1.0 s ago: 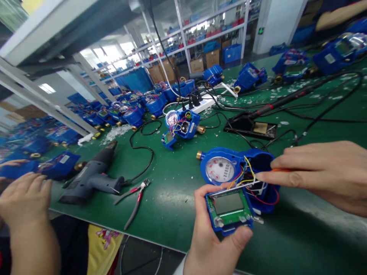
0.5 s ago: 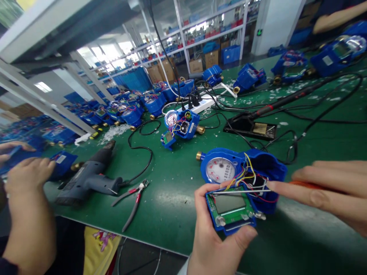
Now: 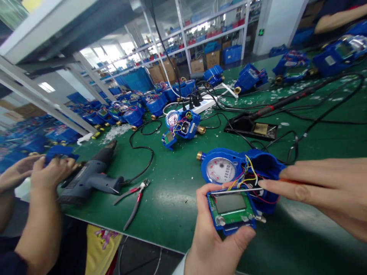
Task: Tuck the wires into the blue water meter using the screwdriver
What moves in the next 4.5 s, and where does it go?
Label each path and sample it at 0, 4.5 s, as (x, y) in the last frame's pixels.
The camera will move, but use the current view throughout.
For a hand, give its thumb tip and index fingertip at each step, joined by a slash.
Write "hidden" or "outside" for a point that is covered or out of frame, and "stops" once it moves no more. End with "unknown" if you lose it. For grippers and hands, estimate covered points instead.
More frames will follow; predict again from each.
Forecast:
water meter LCD board in blue holder: (232, 209) (244, 219)
left hand: (256, 227)/(218, 190) (278, 257)/(225, 193)

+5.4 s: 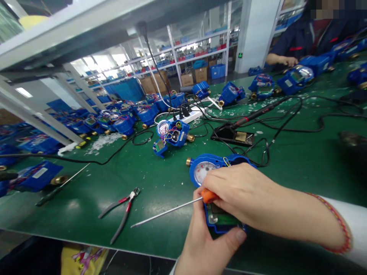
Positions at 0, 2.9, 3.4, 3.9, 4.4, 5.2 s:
orange-handled screwdriver: (186, 204) hidden hidden (256, 188) (264, 185) (270, 185)
water meter LCD board in blue holder: (224, 217) (223, 207) (224, 208) (234, 215) (239, 221) (239, 222)
left hand: (242, 229)/(210, 189) (244, 218)/(210, 191) (244, 218)/(210, 191) (252, 241)/(223, 196) (216, 201)/(221, 202) (211, 205)/(216, 204)

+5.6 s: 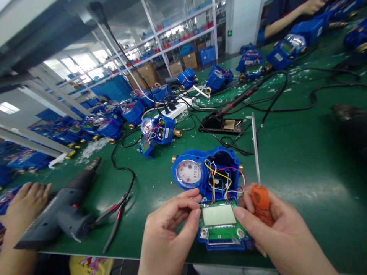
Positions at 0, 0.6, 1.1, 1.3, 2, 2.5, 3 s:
left hand: (196, 211)/(201, 212) (194, 191)/(194, 198) (180, 213)/(192, 215) (184, 218)/(201, 215) (168, 201)/(174, 212) (182, 208)/(188, 207) (198, 208)/(206, 211)
right hand: (232, 207)/(251, 218) (230, 207)/(246, 215) (233, 205)/(246, 214) (234, 207)/(248, 218) (236, 205)/(247, 215) (236, 203)/(243, 211) (236, 205)/(244, 215)

